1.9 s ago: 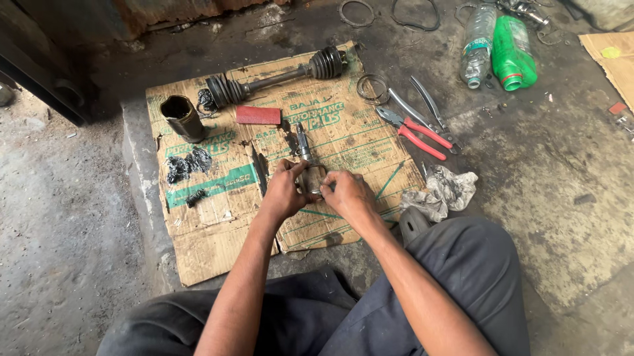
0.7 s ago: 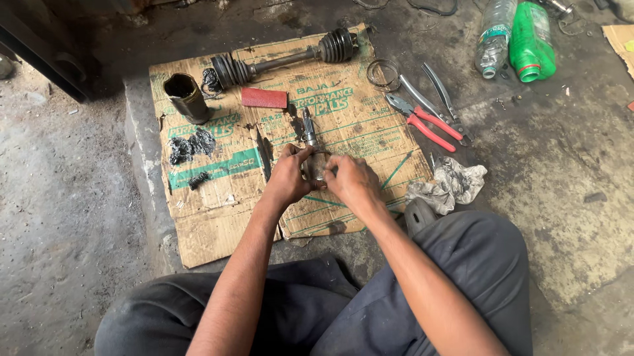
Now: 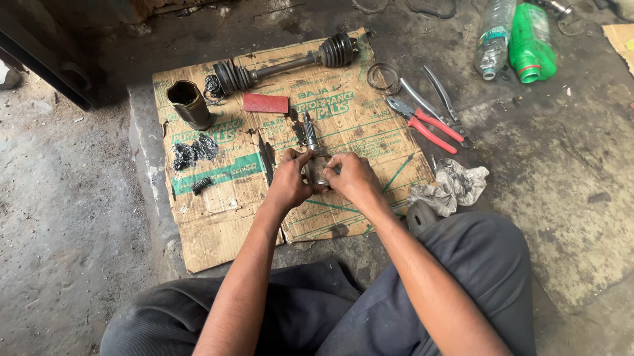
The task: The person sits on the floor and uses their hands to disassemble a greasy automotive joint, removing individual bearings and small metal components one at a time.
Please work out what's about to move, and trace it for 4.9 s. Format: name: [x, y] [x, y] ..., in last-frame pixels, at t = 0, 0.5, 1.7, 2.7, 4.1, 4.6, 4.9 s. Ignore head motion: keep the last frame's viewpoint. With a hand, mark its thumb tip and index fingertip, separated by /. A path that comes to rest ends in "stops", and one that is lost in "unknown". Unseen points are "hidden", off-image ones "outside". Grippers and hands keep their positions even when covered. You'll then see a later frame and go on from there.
small grey piece of sandpaper: [332, 169] [332, 179] [336, 167] [333, 167] [342, 157] [335, 166] [335, 167]

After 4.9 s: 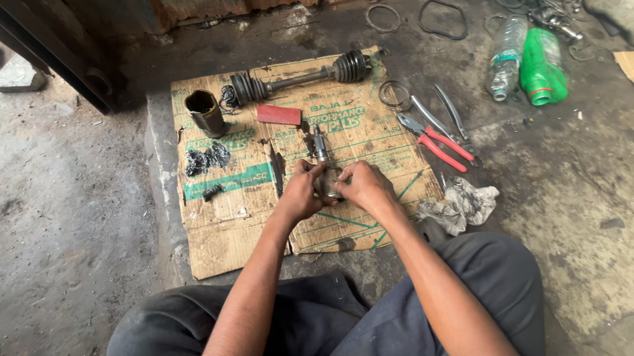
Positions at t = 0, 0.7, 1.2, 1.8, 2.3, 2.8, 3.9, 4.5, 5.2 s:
right hand: [335, 184]/[342, 181] [333, 180]/[341, 178] [353, 183]/[354, 168] [338, 189]/[345, 181] [339, 185]/[341, 180] [338, 184]/[343, 180] [338, 187]/[342, 183] [337, 175]/[344, 176] [342, 188]/[348, 189]

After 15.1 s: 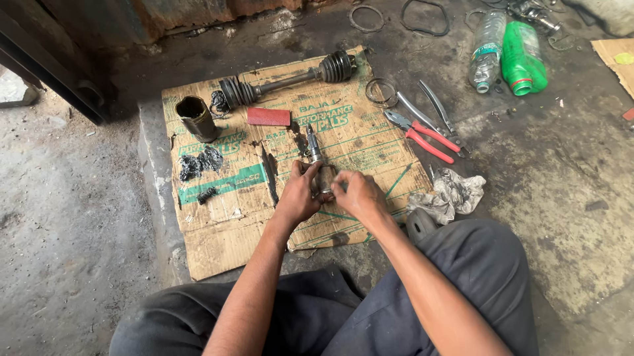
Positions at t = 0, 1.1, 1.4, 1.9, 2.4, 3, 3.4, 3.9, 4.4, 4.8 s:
left hand: [327, 198]/[317, 160] [326, 199]/[315, 161] [326, 199]/[317, 161] [325, 203]/[313, 164] [323, 203]/[313, 165] [320, 203]/[310, 165] [312, 200]/[309, 172] [313, 197]/[311, 168] [328, 202]/[315, 163] [328, 202]/[320, 161]
right hand: [332, 188]/[337, 184] [337, 193]/[340, 188] [331, 191]/[336, 185] [337, 194]/[340, 193] [333, 188]/[335, 188] [333, 189]/[334, 189] [330, 187]/[333, 184] [335, 175]/[339, 174] [340, 183]/[345, 181] [335, 191]/[341, 187]

